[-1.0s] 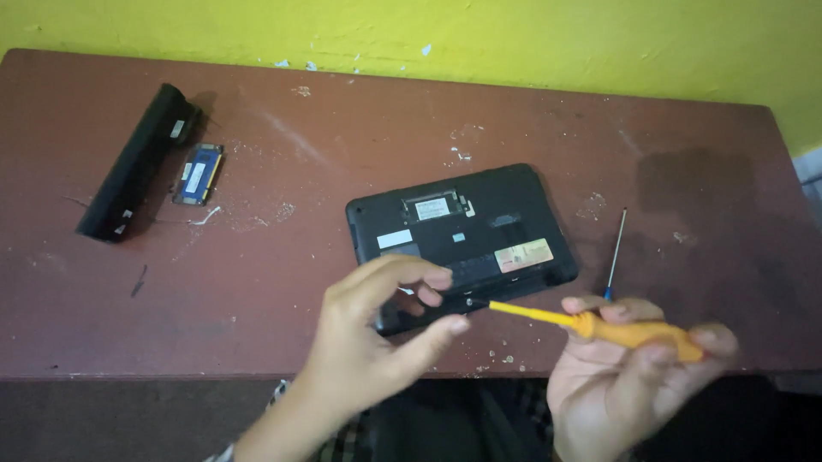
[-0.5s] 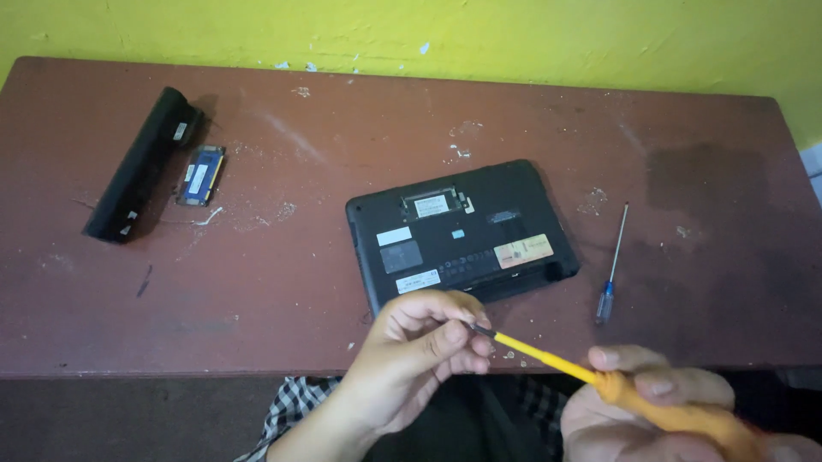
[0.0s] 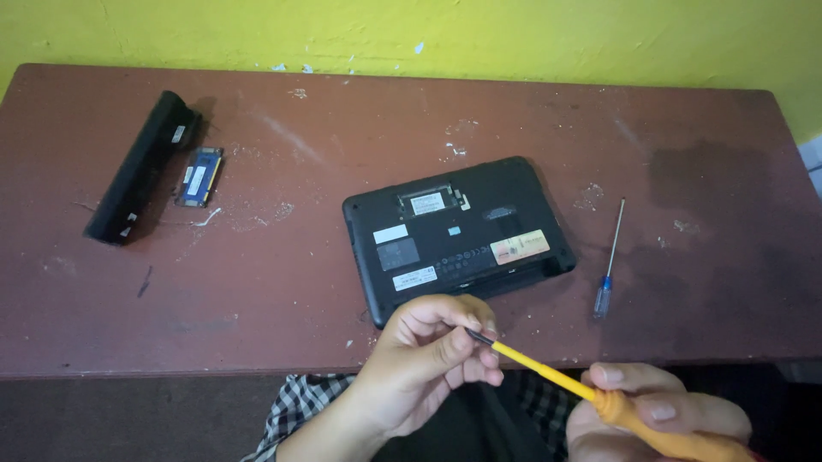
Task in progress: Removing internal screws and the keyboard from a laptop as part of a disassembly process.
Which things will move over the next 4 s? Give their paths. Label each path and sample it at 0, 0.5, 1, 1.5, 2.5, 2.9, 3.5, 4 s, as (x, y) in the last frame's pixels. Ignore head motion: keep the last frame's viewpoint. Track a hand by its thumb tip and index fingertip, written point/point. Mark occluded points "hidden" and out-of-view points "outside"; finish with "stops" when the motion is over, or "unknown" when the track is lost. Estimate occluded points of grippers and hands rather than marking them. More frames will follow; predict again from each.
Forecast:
black laptop: (459, 239) (459, 239) (453, 237) (460, 246) (472, 305) stops
yellow screwdriver: (624, 412) (608, 400) (676, 371) (716, 379) (587, 394) (580, 392) (580, 396) (570, 368)
left hand: (469, 337)/(479, 325) (479, 338)/(485, 321) (394, 330)/(399, 270) (378, 340)/(378, 284) (345, 403)/(356, 326) (348, 405)/(357, 327) (346, 399)/(356, 325) (343, 400)/(355, 325)
right hand: (601, 406)/(693, 421) (636, 380)/(627, 387) (755, 435)/(765, 389) (804, 450)/(774, 383) (609, 435)/(595, 381) (587, 450)/(575, 379) (671, 413)/(620, 368) (608, 454)/(596, 346)

